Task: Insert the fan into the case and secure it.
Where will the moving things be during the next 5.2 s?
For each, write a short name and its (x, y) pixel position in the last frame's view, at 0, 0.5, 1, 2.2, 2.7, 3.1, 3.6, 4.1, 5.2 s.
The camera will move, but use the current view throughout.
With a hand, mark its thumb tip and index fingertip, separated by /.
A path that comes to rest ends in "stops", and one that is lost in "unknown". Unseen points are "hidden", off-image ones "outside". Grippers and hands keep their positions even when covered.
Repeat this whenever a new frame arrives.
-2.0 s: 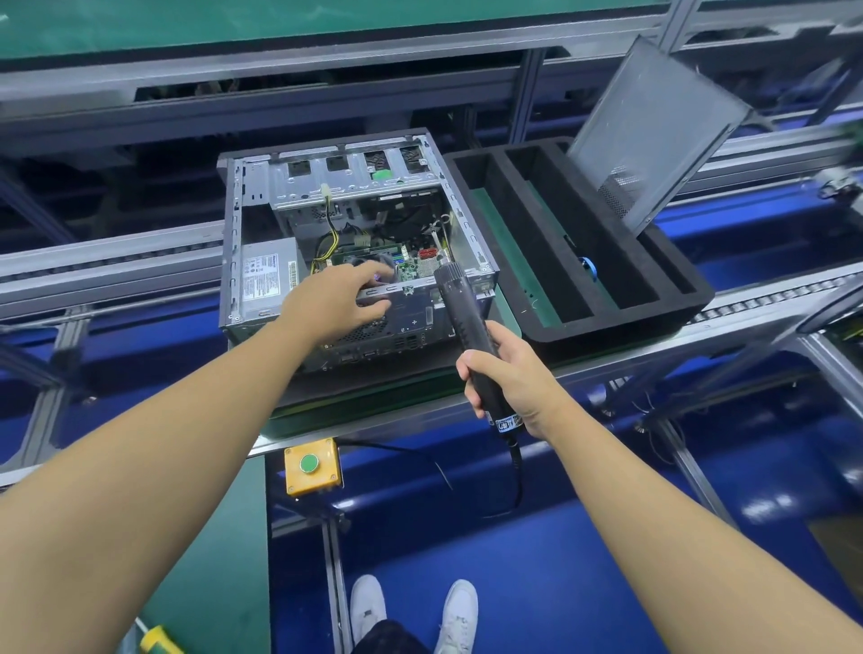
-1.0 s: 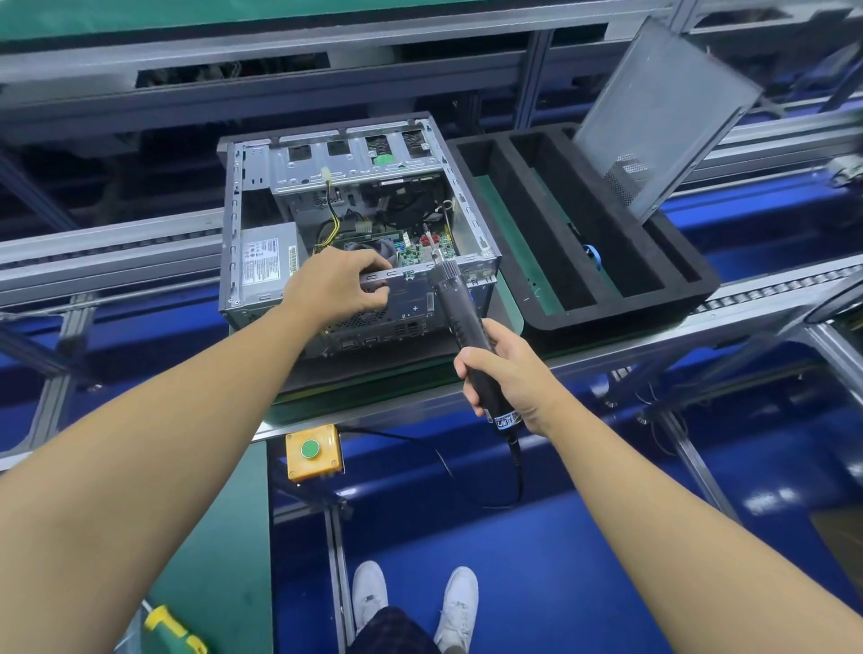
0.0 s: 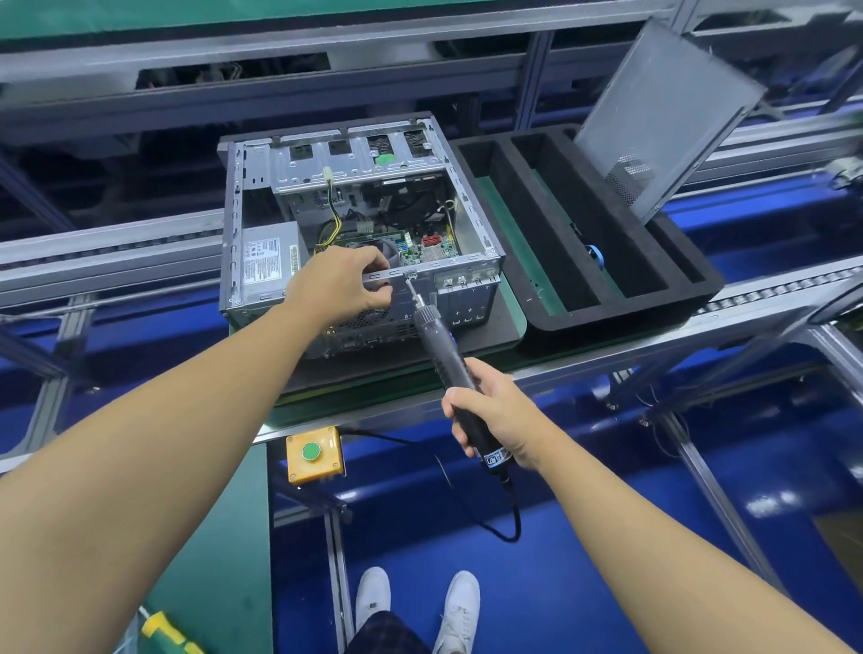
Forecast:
black electric screwdriver: (457, 382) (438, 398) (432, 401) (435, 403) (433, 400) (430, 398) (428, 394) stops
right hand: (445, 402)/(448, 396) (420, 416)/(428, 406) (414, 415)/(422, 405) (419, 419)/(427, 406) (415, 415)/(422, 403) (412, 414)/(419, 402) (410, 410)/(419, 408) (409, 393)/(413, 401) (405, 398)/(413, 401)

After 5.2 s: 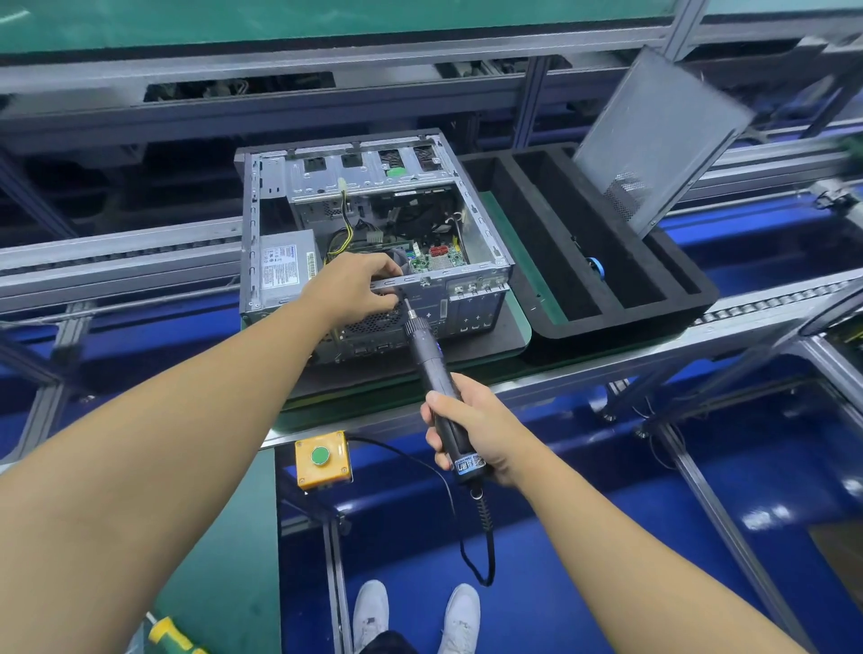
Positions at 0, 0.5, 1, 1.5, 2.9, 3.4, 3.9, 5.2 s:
black electric screwdriver: (441, 391) (447, 391) (444, 393) (442, 393) (451, 413) (460, 386) (458, 372) (477, 374)
left hand: (394, 299)/(396, 281) (395, 298)/(399, 277) (394, 299)/(396, 278) (396, 297)/(399, 275) (391, 295)/(406, 273) (376, 245)/(385, 268) (419, 259)/(423, 265) (386, 274)/(384, 268)
right hand: (422, 399)/(429, 402) (426, 400)/(432, 400) (423, 400)/(431, 403) (424, 403)/(428, 397) (435, 428)/(439, 417) (442, 409)/(443, 386) (442, 400)/(440, 362) (456, 396)/(457, 371)

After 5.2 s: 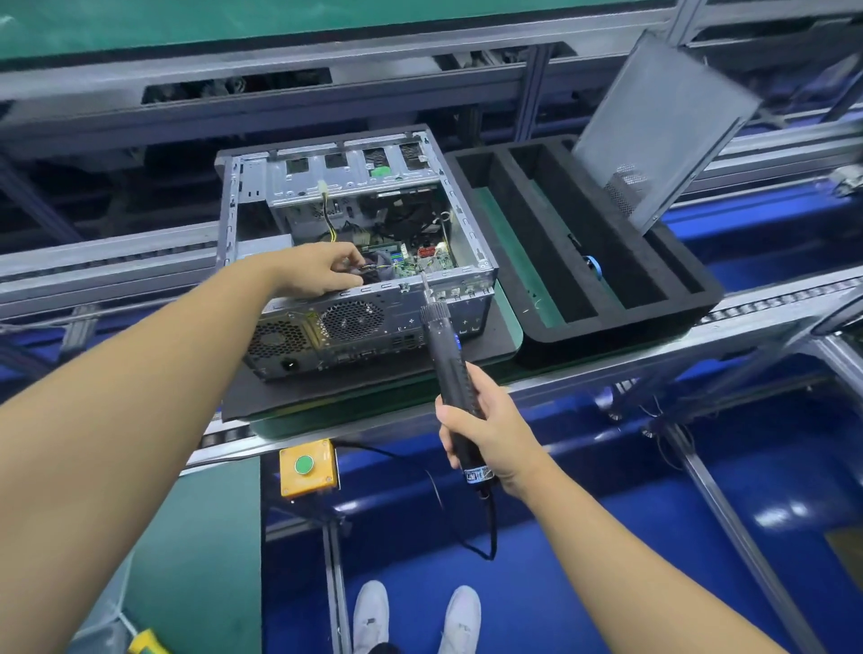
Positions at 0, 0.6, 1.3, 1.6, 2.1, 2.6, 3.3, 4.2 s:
black electric screwdriver: (454, 386) (444, 423) (428, 447) (426, 444) (438, 446) (419, 444) (413, 432) (414, 429)
left hand: (364, 280)/(364, 273) (363, 327)/(374, 283) (364, 319)/(374, 269) (365, 320)/(374, 270) (376, 319)/(357, 304) (377, 321)/(362, 298) (380, 319)/(356, 306) (377, 316)/(355, 304)
right hand: (433, 409)/(435, 382) (423, 443)/(424, 418) (410, 465)/(411, 438) (409, 464)/(410, 436) (420, 465)/(419, 437) (402, 461)/(402, 435) (395, 449)/(396, 423) (395, 443)/(397, 429)

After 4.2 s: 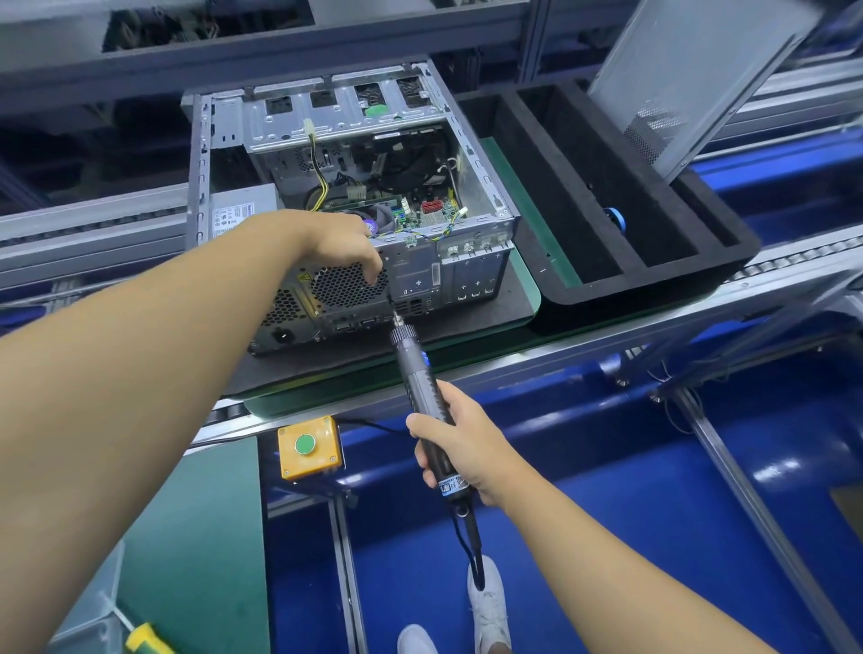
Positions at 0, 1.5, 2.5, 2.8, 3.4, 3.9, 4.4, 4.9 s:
black electric screwdriver: (427, 403) (449, 407) (666, 200) (640, 199) (627, 217) (632, 216) (626, 210) (643, 195)
left hand: (379, 278)/(354, 265) (379, 256)/(381, 224) (562, 189)/(575, 190) (537, 222)/(545, 222) (529, 238)/(543, 239) (526, 248)/(531, 252) (558, 170)/(563, 170) (589, 100)/(594, 103)
right hand: (407, 420)/(409, 405) (418, 444)/(434, 418) (639, 219)/(645, 200) (622, 212)/(620, 200) (614, 229)/(612, 216) (618, 226)/(616, 211) (612, 226)/(611, 206) (619, 215)/(621, 184)

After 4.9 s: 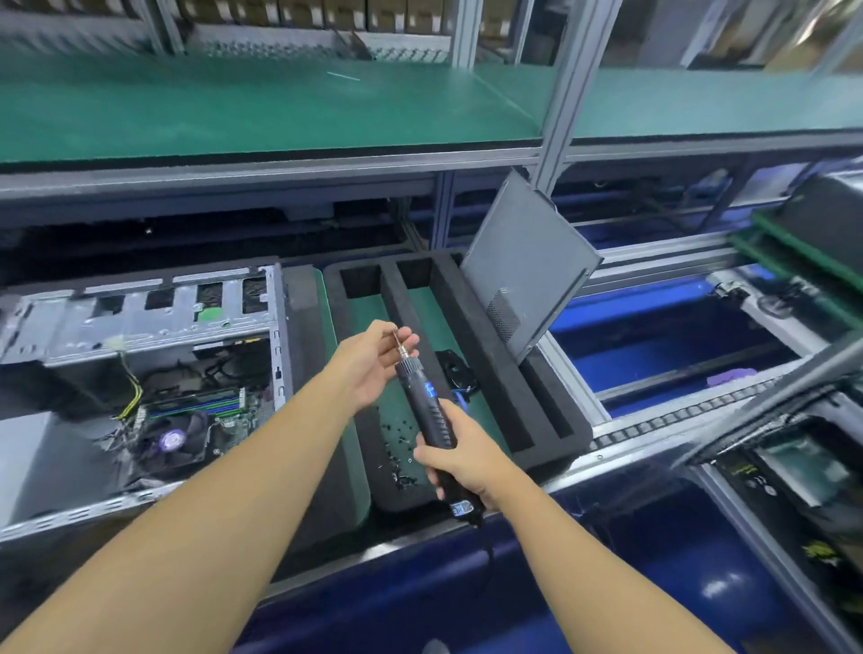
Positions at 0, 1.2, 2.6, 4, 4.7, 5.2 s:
black electric screwdriver: (434, 430) outside outside outside outside outside
left hand: (395, 329)/(400, 331) outside/(36, 450) (47, 543)/(58, 497) (58, 562)/(76, 498) (62, 555)/(46, 516) (63, 550)/(50, 514)
right hand: (411, 451)/(414, 418) outside outside outside outside outside

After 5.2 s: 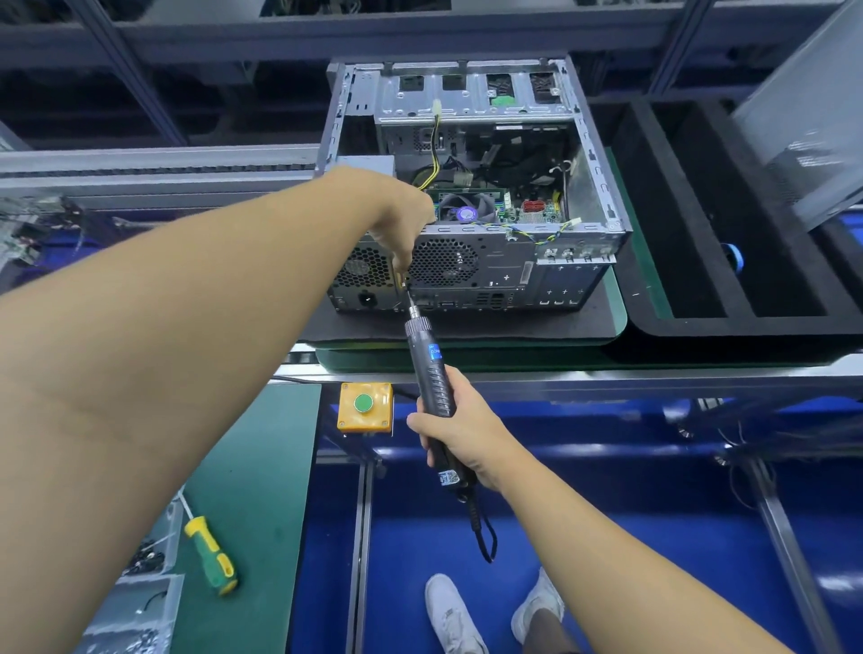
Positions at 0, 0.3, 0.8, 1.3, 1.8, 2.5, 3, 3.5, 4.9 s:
black electric screwdriver: (436, 395) (438, 395) (432, 395) (417, 394) (417, 390) (473, 376) (661, 283) (797, 208) (721, 246)
left hand: (405, 272)/(397, 241) (408, 271)/(414, 233) (409, 271)/(417, 234) (410, 268)/(415, 231) (411, 267)/(415, 229) (440, 216)/(446, 200) (556, 185)/(558, 222) (690, 203)/(706, 209) (630, 306)/(633, 312)
right hand: (407, 422)/(416, 382) (410, 419)/(420, 385) (400, 416)/(413, 388) (384, 407)/(396, 392) (381, 407)/(399, 386) (435, 395)/(453, 370) (617, 298)/(633, 275) (764, 224)/(774, 196) (702, 257)/(708, 226)

